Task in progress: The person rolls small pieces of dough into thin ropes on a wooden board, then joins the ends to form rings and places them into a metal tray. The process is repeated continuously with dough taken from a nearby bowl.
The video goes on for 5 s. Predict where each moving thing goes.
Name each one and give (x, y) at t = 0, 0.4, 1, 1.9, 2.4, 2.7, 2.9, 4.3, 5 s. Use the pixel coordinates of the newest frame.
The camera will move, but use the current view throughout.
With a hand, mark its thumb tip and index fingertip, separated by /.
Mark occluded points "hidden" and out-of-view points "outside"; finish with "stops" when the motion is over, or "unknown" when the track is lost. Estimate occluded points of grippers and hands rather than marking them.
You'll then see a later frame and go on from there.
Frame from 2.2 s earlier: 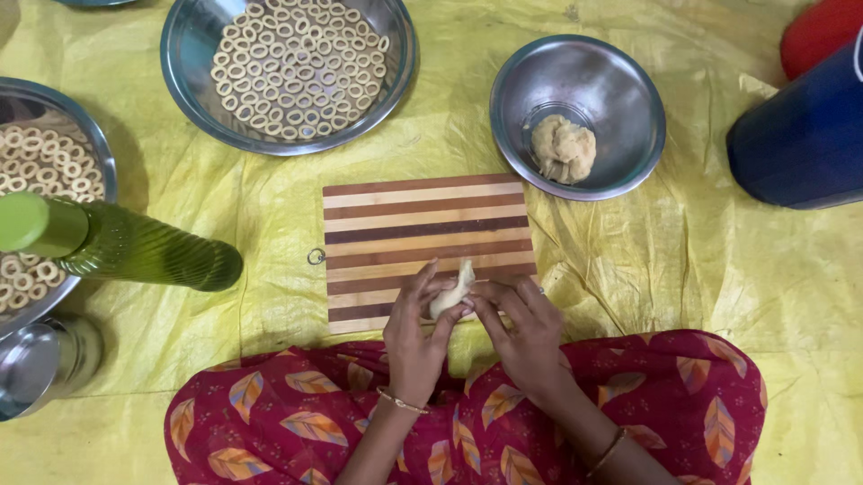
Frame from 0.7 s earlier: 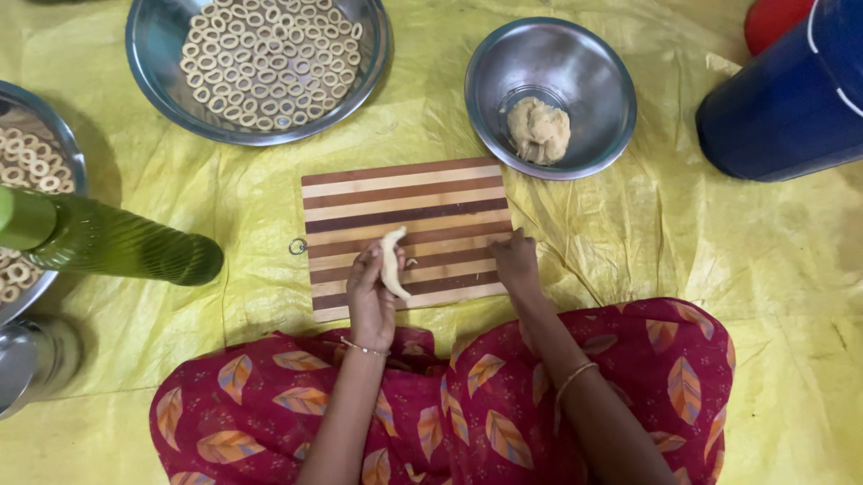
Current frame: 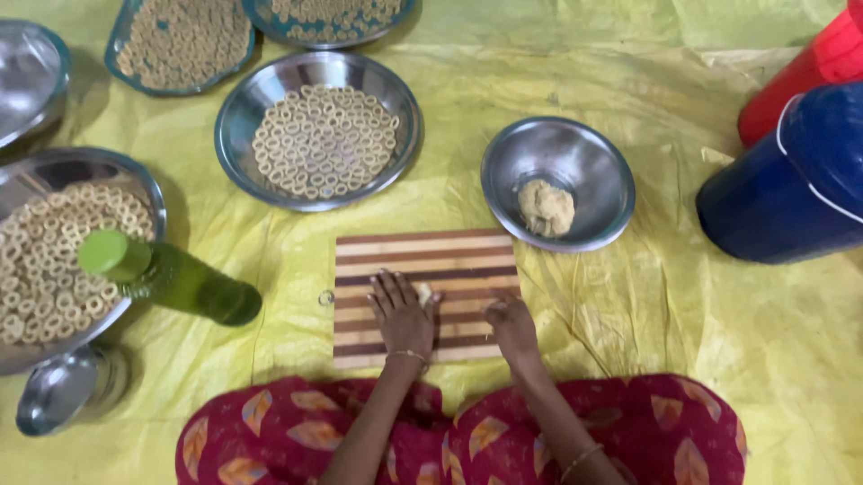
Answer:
pale dough rope: (421, 294) (436, 336) (441, 290) (439, 331) (427, 296) (442, 344) (435, 322) (428, 308) (423, 298)
left hand: (435, 292)/(395, 273) (477, 321)/(435, 292) (451, 265)/(418, 235) (476, 315)/(440, 281) (472, 261)/(449, 219) (486, 344)/(465, 298) (480, 325)/(470, 279) (420, 310)/(403, 271) (402, 297)/(410, 291)
right hand: (485, 313)/(487, 293) (486, 297)/(489, 280) stops

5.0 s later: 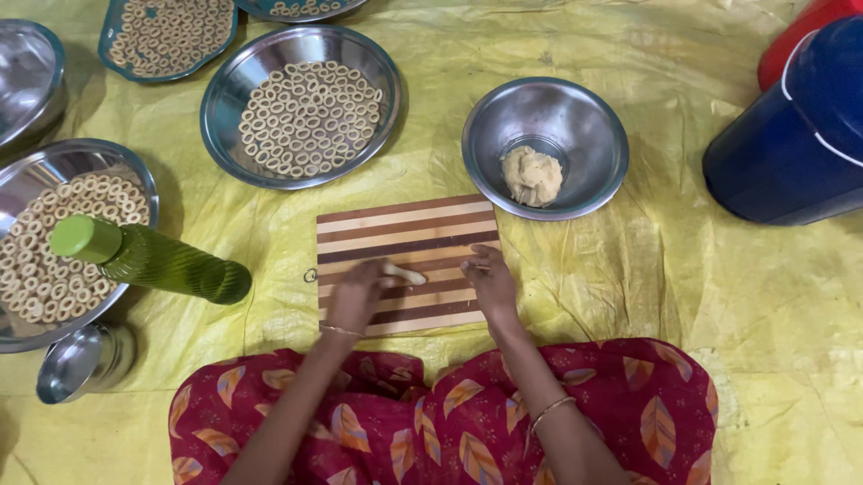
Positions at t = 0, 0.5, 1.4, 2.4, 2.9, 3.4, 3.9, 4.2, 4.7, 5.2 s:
pale dough rope: (399, 273) (409, 260) (424, 238) (423, 246) (401, 307) (424, 236) (391, 306) (408, 278) (416, 285) (420, 276)
left hand: (378, 273)/(386, 267) (430, 249)/(418, 224) (475, 195)/(446, 158) (463, 195)/(434, 166) (430, 320)/(411, 282) (467, 186)/(443, 154) (412, 332)/(405, 284) (433, 273)/(439, 231) (430, 262)/(405, 230) (438, 248)/(420, 210)
right hand: (467, 266)/(473, 248) (468, 265)/(474, 247) (469, 266)/(472, 246) (463, 268)/(468, 245) (455, 265)/(462, 247) stops

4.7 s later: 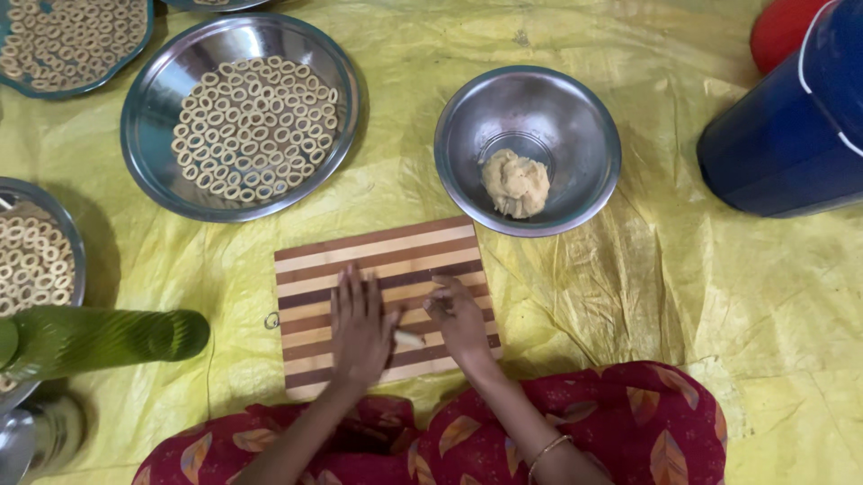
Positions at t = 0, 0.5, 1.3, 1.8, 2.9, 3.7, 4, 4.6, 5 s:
pale dough rope: (388, 333) (392, 321) (377, 371) (394, 291) (392, 287) (383, 378) (381, 377) (342, 323) (410, 331)
left hand: (402, 306)/(370, 269) (410, 287)/(385, 243) (388, 382)/(354, 335) (412, 220)/(379, 184) (408, 216)/(367, 183) (391, 366)/(385, 313) (369, 372)/(388, 358) (335, 333)/(345, 320) (382, 304)/(389, 270)

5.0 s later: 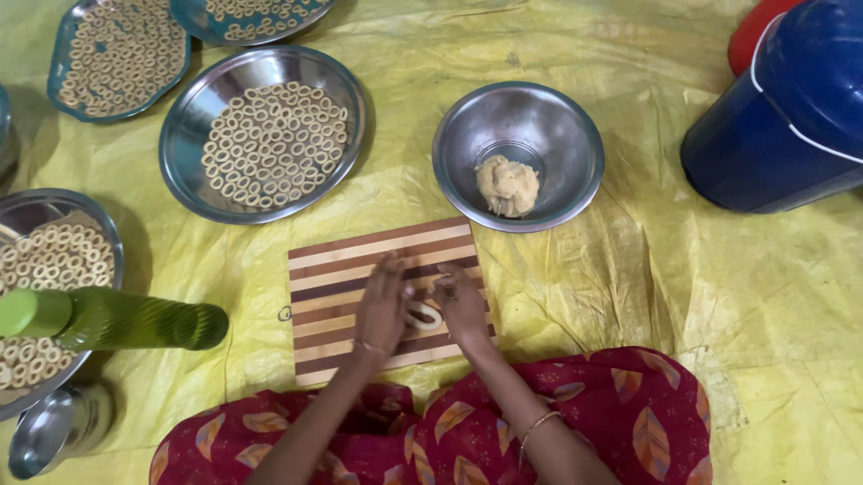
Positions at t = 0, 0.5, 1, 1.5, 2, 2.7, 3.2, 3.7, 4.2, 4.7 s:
pale dough rope: (421, 317) (433, 270) (428, 337) (391, 309) (373, 262) (396, 296) (383, 295) (384, 306) (380, 284) (388, 316)
left hand: (395, 291)/(401, 260) (439, 229)/(409, 195) (427, 338)/(429, 308) (402, 315)/(379, 278) (374, 215)/(342, 184) (409, 286)/(381, 254) (412, 276)/(386, 243) (415, 297)/(392, 263) (408, 252)/(382, 220) (423, 313)/(408, 275)

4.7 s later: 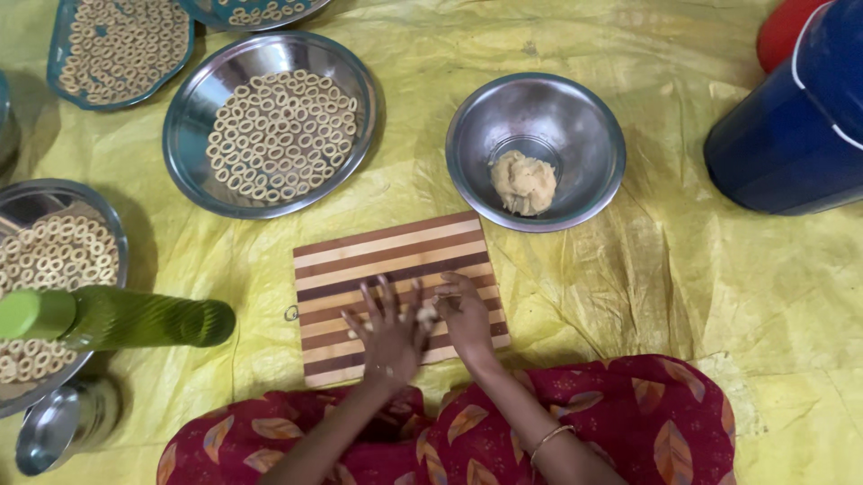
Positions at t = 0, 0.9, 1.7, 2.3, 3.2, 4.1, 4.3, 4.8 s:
pale dough rope: (394, 323) (398, 340) (384, 299) (410, 339) (397, 347) (379, 341) stops
left hand: (430, 321)/(415, 281) (454, 355)/(422, 309) (451, 282)/(419, 242) (399, 344)/(394, 321) (421, 345)/(426, 330) (393, 353)/(436, 315) (381, 357)/(426, 324) (377, 345)/(437, 316)
right hand: (439, 302)/(442, 276) (437, 298)/(442, 277) (457, 285)/(466, 257) (440, 345)/(444, 320) (442, 350)/(446, 337) (371, 361)/(415, 322) (380, 351)/(363, 309) (376, 323)/(377, 276)

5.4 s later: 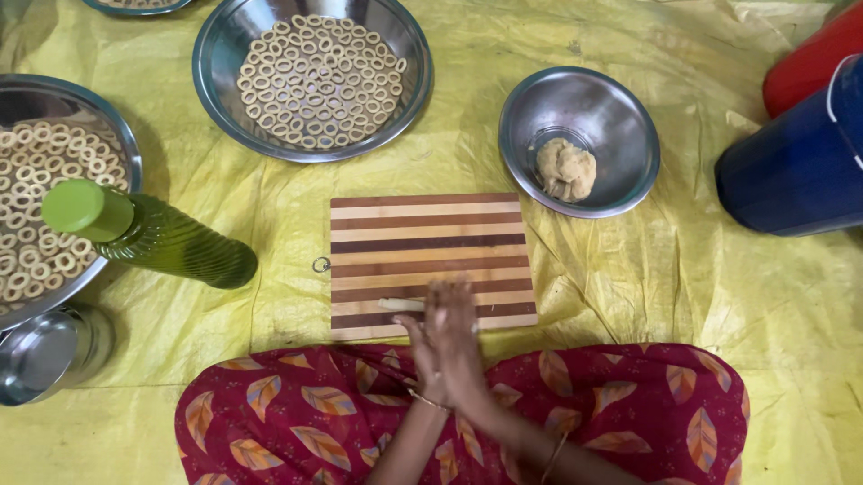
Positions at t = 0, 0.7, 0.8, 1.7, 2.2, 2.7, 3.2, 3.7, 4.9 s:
small thin dough strip: hidden (468, 330) hidden hidden hidden (429, 346) (450, 331) (482, 320) (479, 327)
left hand: (400, 317)/(440, 274) (438, 319)/(496, 298) (425, 333)/(464, 297) (430, 336)/(463, 308) (431, 326)/(465, 298) (377, 329)/(433, 280) (402, 315)/(446, 299) (472, 343)/(479, 337) (471, 331)/(472, 318)
right hand: (432, 312)/(449, 277) (495, 272)/(505, 236) (439, 303)/(468, 267) (446, 299)/(465, 257) (428, 308)/(445, 265) (491, 292)/(496, 260) (481, 327)/(480, 318) (500, 313)/(496, 302) (491, 323)/(487, 310)

